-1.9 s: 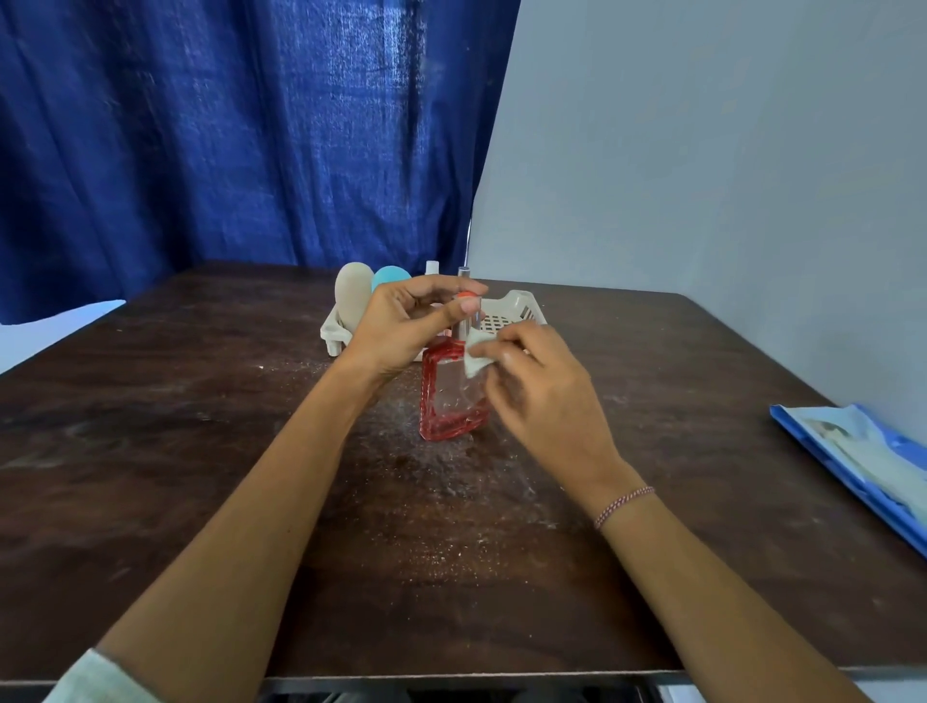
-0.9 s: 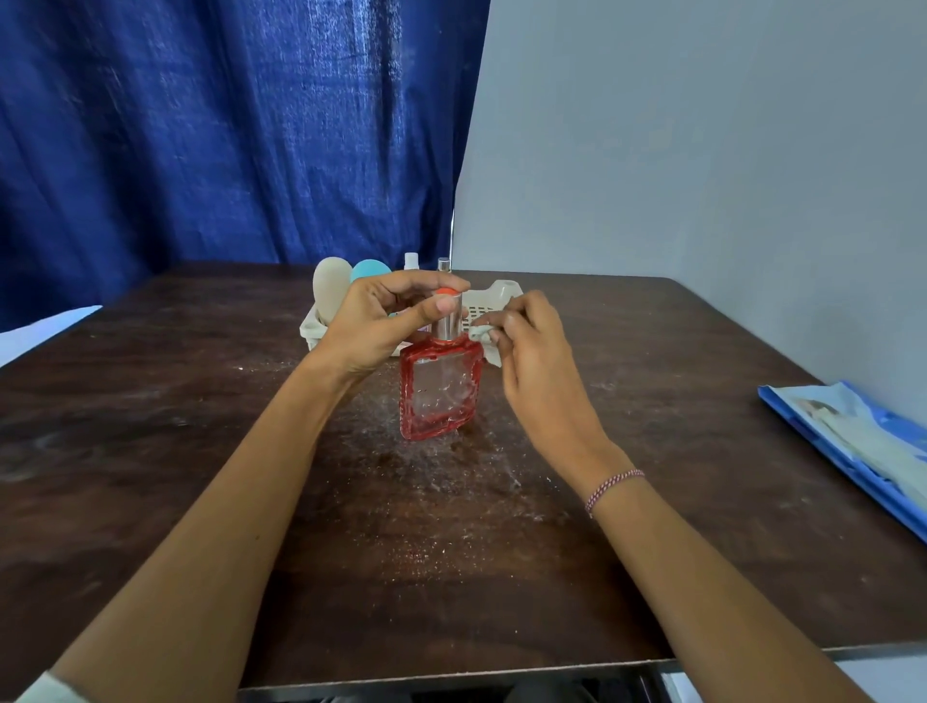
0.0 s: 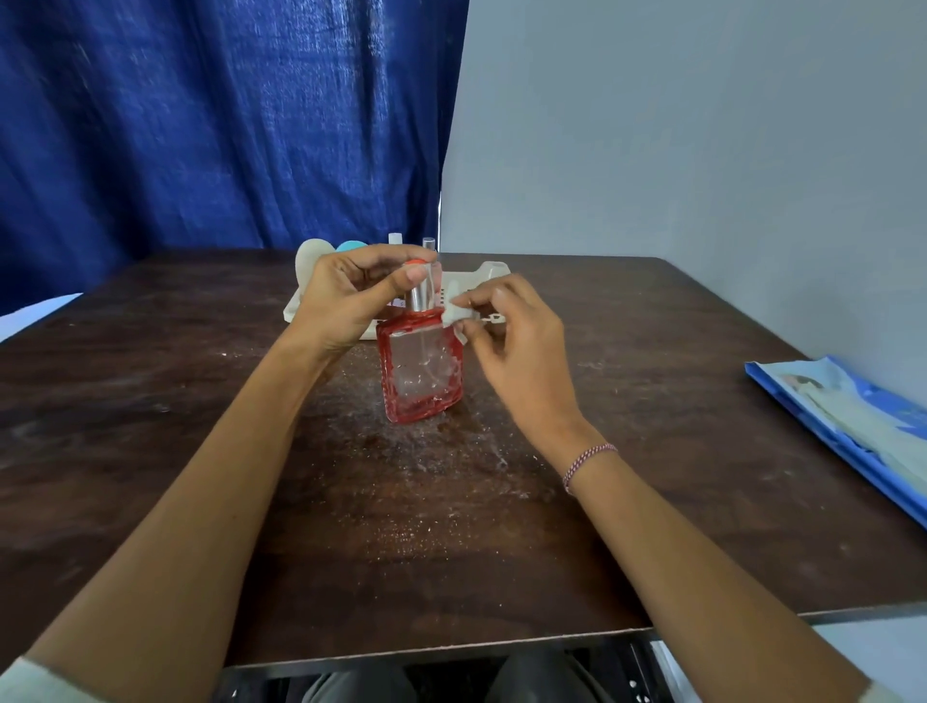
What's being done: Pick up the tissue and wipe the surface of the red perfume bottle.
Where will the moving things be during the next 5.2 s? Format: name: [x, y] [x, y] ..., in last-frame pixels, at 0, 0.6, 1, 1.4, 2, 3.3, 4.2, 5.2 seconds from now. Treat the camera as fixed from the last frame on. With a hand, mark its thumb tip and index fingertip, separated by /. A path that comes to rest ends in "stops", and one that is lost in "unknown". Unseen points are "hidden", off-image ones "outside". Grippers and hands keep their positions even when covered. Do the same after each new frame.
red perfume bottle: [422, 357] [414, 353] [413, 351] [411, 348] [408, 338] [409, 336] [418, 347] [439, 370]
crumpled white tissue: [458, 315] [455, 354] [451, 399] [454, 388] [403, 409] [393, 363] [443, 321] [430, 332]
left hand: [421, 266]/[430, 251] [402, 261]/[414, 247] [403, 259]/[415, 248] [398, 257]/[404, 239] [396, 257]/[402, 245] [397, 257]/[403, 244] [413, 258]/[417, 235] [449, 263]/[431, 253]
right hand: [460, 318]/[462, 305] [453, 366]/[458, 350] [454, 403]/[454, 386] [454, 392]/[456, 378] [412, 418]/[406, 401] [416, 389]/[403, 363] [451, 329]/[441, 296] [440, 346]/[435, 312]

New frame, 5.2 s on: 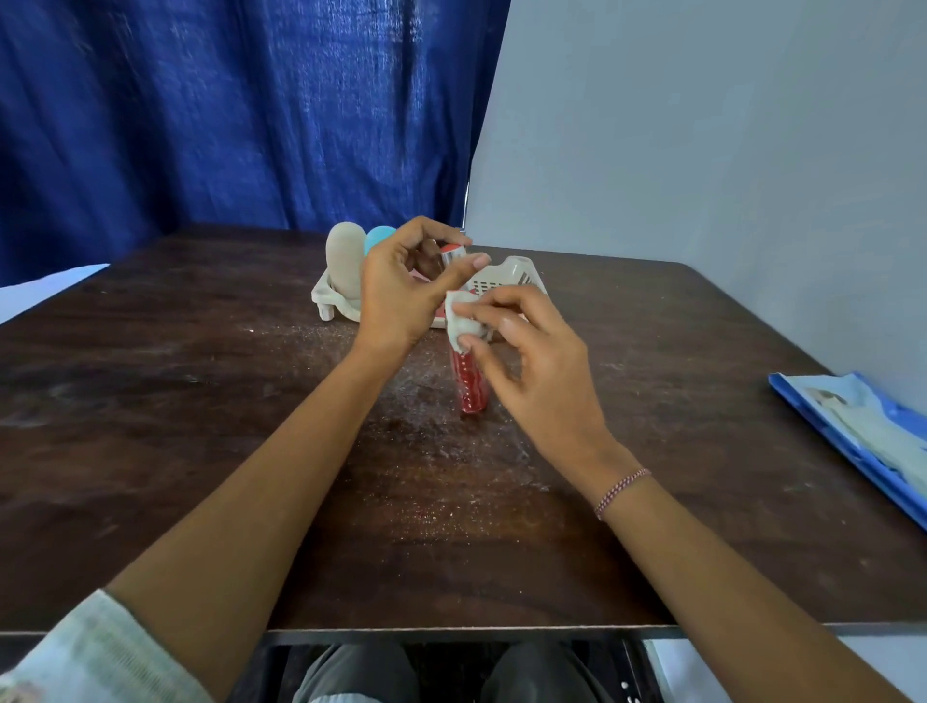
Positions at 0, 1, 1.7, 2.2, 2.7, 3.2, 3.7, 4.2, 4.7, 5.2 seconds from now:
red perfume bottle: [466, 359] [482, 347] [484, 340] [482, 347] [487, 347] [476, 350] [470, 358] [477, 348] [459, 357] [472, 350]
crumpled white tissue: [462, 320] [495, 347] [495, 365] [513, 338] [531, 321] [489, 329] [469, 333] [502, 309] [448, 325] [473, 331]
left hand: [484, 254]/[467, 242] [517, 281]/[506, 251] [520, 275]/[508, 247] [526, 269]/[503, 242] [529, 264]/[502, 254] [512, 260]/[499, 269] [507, 266]/[500, 269] [502, 259]/[490, 274] [492, 252]/[485, 271] [491, 255]/[479, 272]
right hand: [471, 335]/[469, 301] [506, 361]/[506, 341] [504, 380]/[505, 365] [520, 349]/[521, 328] [535, 325]/[536, 301] [490, 324]/[496, 321] [479, 328]/[478, 311] [513, 328]/[506, 303] [473, 360]/[457, 319] [491, 362]/[480, 328]

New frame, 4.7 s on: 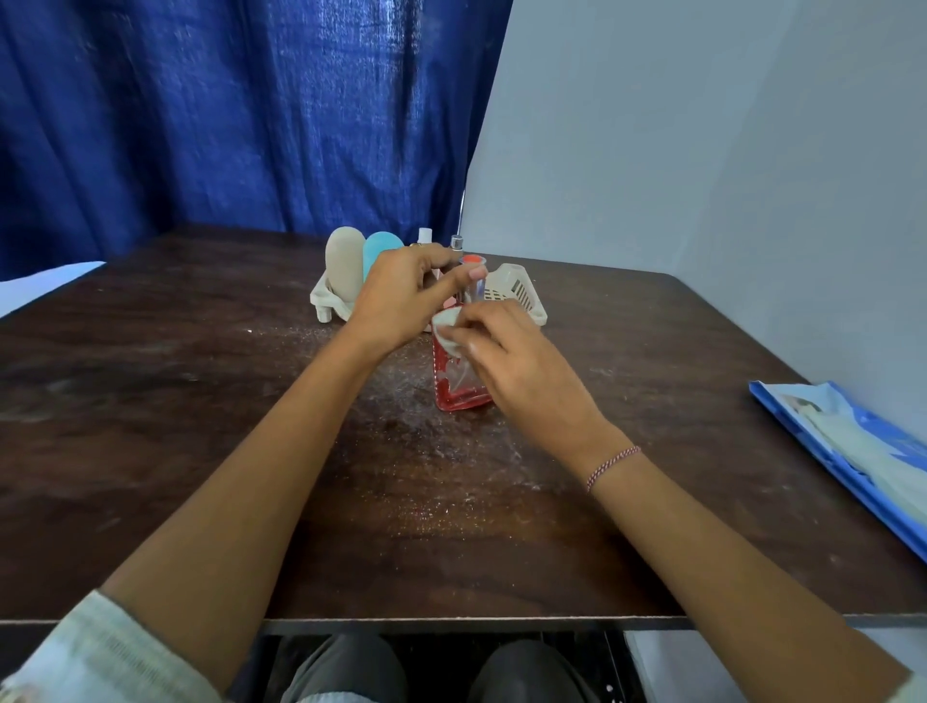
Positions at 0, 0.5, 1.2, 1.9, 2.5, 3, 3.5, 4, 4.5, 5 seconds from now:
red perfume bottle: [456, 361] [469, 354] [462, 349] [478, 351] [458, 346] [458, 341] [459, 340] [475, 346] stops
crumpled white tissue: [446, 329] [470, 335] [471, 346] [515, 317] [474, 371] [495, 372] [475, 373] [471, 352] [478, 337] [477, 388]
left hand: [490, 260]/[482, 278] [489, 263]/[476, 279] [480, 261]/[478, 281] [485, 266]/[482, 286] [453, 257]/[452, 290] [452, 252]/[446, 280] [464, 255]/[449, 283] [504, 266]/[474, 282] [503, 264]/[458, 279] [509, 271]/[464, 281]
right hand: [469, 364]/[455, 323] [487, 366]/[477, 333] [486, 372]/[477, 342] [524, 324]/[519, 306] [482, 378]/[478, 362] [495, 370]/[495, 356] [475, 373]/[475, 357] [481, 362]/[473, 345] [489, 345]/[479, 330] [502, 400]/[490, 379]

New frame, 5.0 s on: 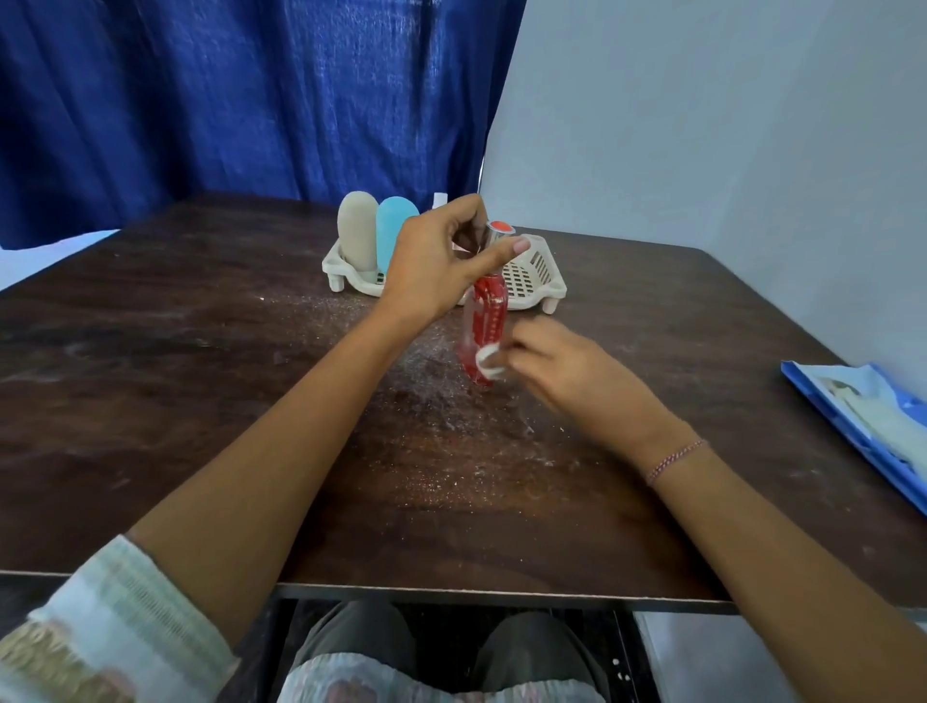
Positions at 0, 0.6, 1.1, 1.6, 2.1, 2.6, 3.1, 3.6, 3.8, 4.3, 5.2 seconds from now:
red perfume bottle: [485, 316] [483, 317] [485, 307] [490, 297] [462, 269] [433, 236] [416, 220] [417, 224] [416, 221] [415, 231] [503, 292]
crumpled white tissue: [490, 361] [498, 306] [496, 331] [486, 345] [484, 325] [497, 261] [485, 241] [453, 269] [488, 254] [492, 265] [553, 238]
left hand: [526, 236]/[479, 247] [526, 240]/[481, 251] [511, 278]/[500, 262] [513, 316]/[509, 255] [494, 239]/[474, 247] [387, 182]/[448, 209] [352, 174]/[430, 191] [348, 170]/[443, 192] [345, 170]/[447, 188] [361, 164]/[465, 186] [546, 281]/[536, 265]
right hand: [516, 374]/[503, 352] [505, 321]/[502, 299] [510, 340]/[501, 319] [500, 348]/[487, 328] [497, 336]/[488, 316] [501, 272]/[502, 253] [491, 258]/[491, 231] [472, 285]/[460, 259] [500, 268]/[488, 249] [494, 260]/[491, 236] [552, 246]/[560, 226]

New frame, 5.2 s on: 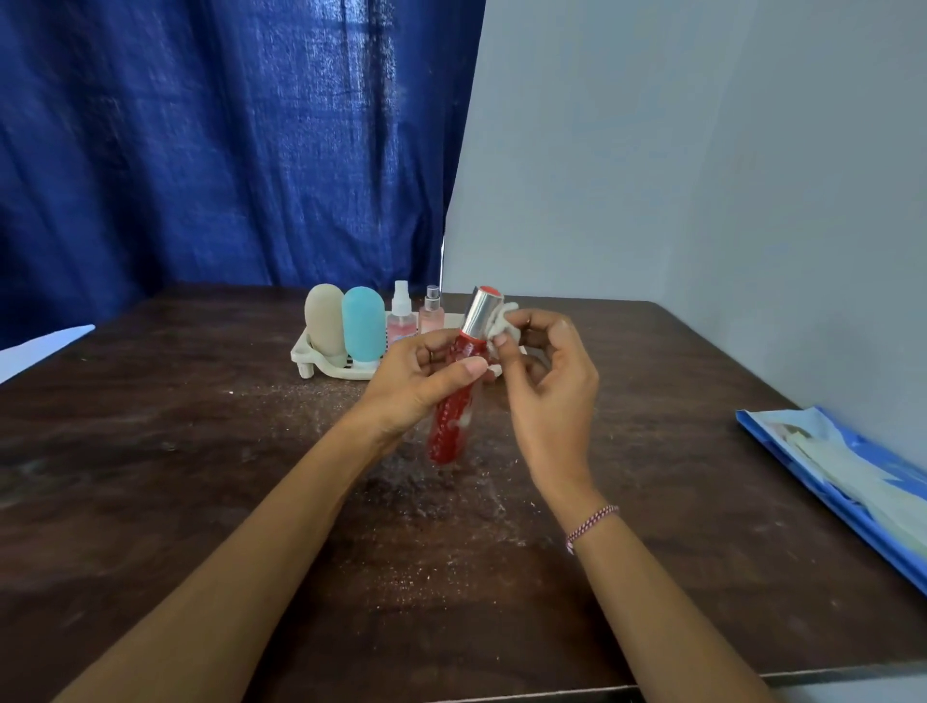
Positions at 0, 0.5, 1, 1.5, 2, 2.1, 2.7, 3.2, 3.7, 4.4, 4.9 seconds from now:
red perfume bottle: [461, 380] [453, 384] [457, 372] [447, 372] [440, 345] [440, 345] [445, 353] [438, 354] [439, 370] [433, 359] [438, 341]
crumpled white tissue: [503, 326] [496, 320] [480, 344] [485, 353] [516, 320] [508, 311] [490, 306] [468, 261] [478, 348] [469, 458] [455, 456]
left hand: [497, 371]/[492, 348] [509, 398]/[489, 338] [495, 413]/[472, 318] [479, 408]/[466, 308] [484, 389]/[452, 296] [483, 389]/[452, 297] [489, 369]/[464, 285] [474, 361]/[462, 312] [478, 374]/[468, 320] [465, 364]/[452, 313] [462, 331]/[425, 293]
right hand: [502, 332]/[507, 316] [507, 347]/[486, 320] [501, 361]/[478, 341] [480, 355]/[467, 337] [508, 330]/[502, 312] [502, 317]/[503, 293] [492, 314]/[482, 289] [457, 267]/[474, 256] [461, 358]/[469, 338] [464, 426]/[460, 441] [423, 364]/[457, 335]

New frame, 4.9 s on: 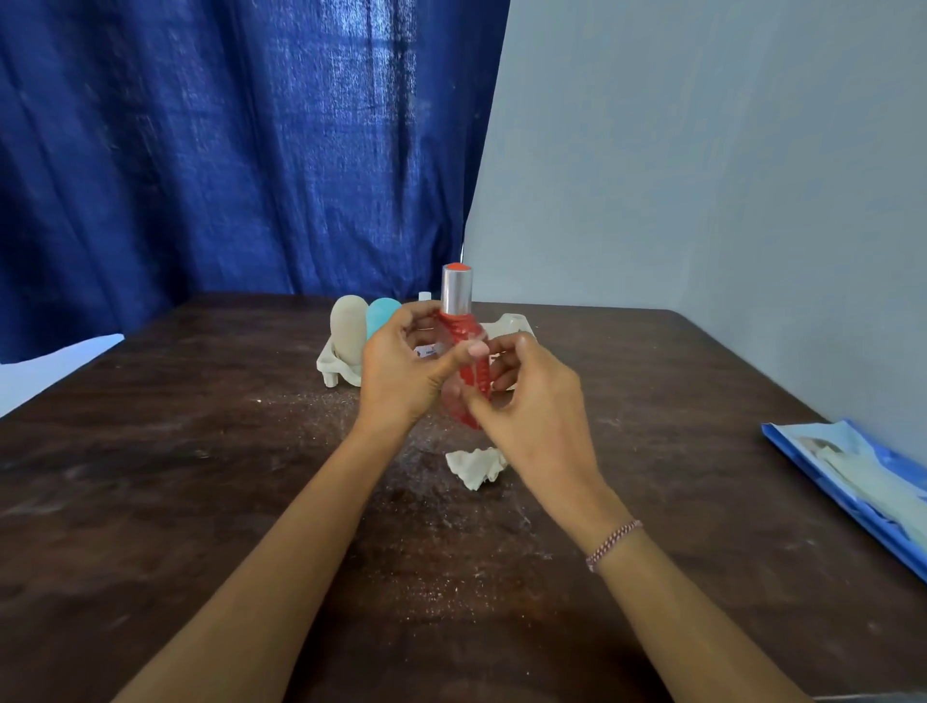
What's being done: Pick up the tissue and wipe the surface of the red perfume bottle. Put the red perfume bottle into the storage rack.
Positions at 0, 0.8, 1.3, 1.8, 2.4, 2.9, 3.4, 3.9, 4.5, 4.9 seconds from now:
red perfume bottle: [465, 355] [517, 307] [508, 334] [507, 337] stops
crumpled white tissue: [475, 467] [475, 467] [475, 467] [475, 467] [475, 467] [475, 467] [475, 467] [479, 469] [505, 466] [505, 465]
left hand: [489, 345]/[450, 306] [515, 326]/[490, 290] [502, 350]/[491, 324] [520, 355]/[497, 330] [516, 353]/[487, 332] [505, 355]/[481, 338] [491, 358]/[481, 345] [488, 431]/[455, 436] [503, 448]/[502, 451] [465, 421]/[457, 427]
right hand: [450, 377]/[483, 348] [527, 327]/[534, 295] [522, 349]/[524, 319] [515, 352]/[521, 331] [517, 352]/[524, 332] [515, 352]/[526, 332] [534, 335]/[557, 313] [487, 435]/[502, 441] [505, 450]/[507, 435] [519, 453]/[510, 437]

